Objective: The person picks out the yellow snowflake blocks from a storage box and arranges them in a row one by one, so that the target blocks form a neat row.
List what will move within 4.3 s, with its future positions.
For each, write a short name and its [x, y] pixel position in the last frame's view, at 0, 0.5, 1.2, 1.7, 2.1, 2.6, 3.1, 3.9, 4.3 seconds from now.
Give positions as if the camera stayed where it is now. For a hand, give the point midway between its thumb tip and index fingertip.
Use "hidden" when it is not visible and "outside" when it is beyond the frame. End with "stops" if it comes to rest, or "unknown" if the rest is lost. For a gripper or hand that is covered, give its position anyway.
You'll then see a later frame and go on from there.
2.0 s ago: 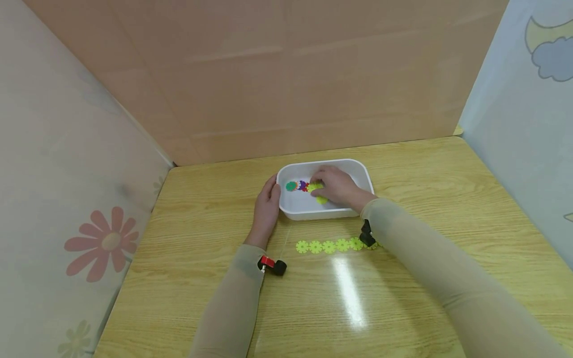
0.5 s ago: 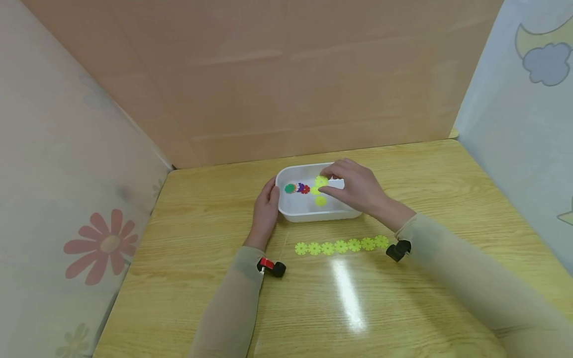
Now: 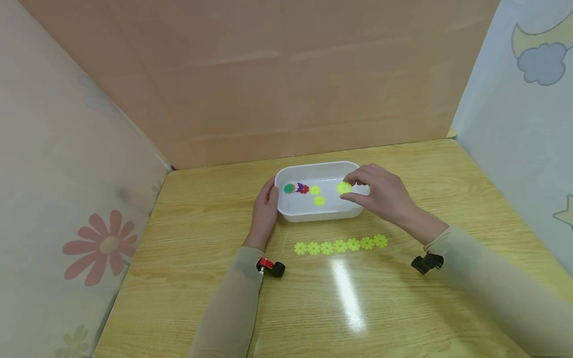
yellow snowflake block: [344, 188] [374, 199] [395, 223] [396, 232] [395, 237] stops
right hand: [350, 193] [382, 204] [403, 228] [403, 237] [402, 241] [400, 241] [399, 226] [348, 191] [330, 190]

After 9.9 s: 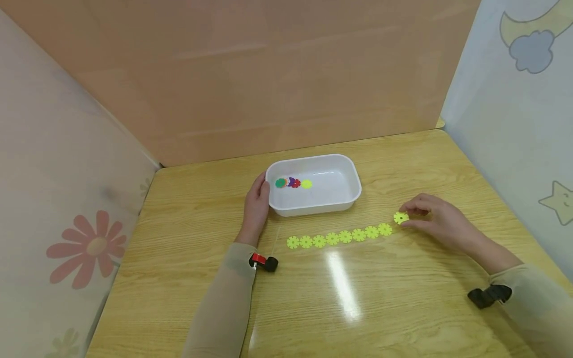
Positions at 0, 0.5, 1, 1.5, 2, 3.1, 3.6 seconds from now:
right hand: [409, 221] [408, 227] [405, 227] [405, 227] [394, 203] [321, 176] [312, 176]

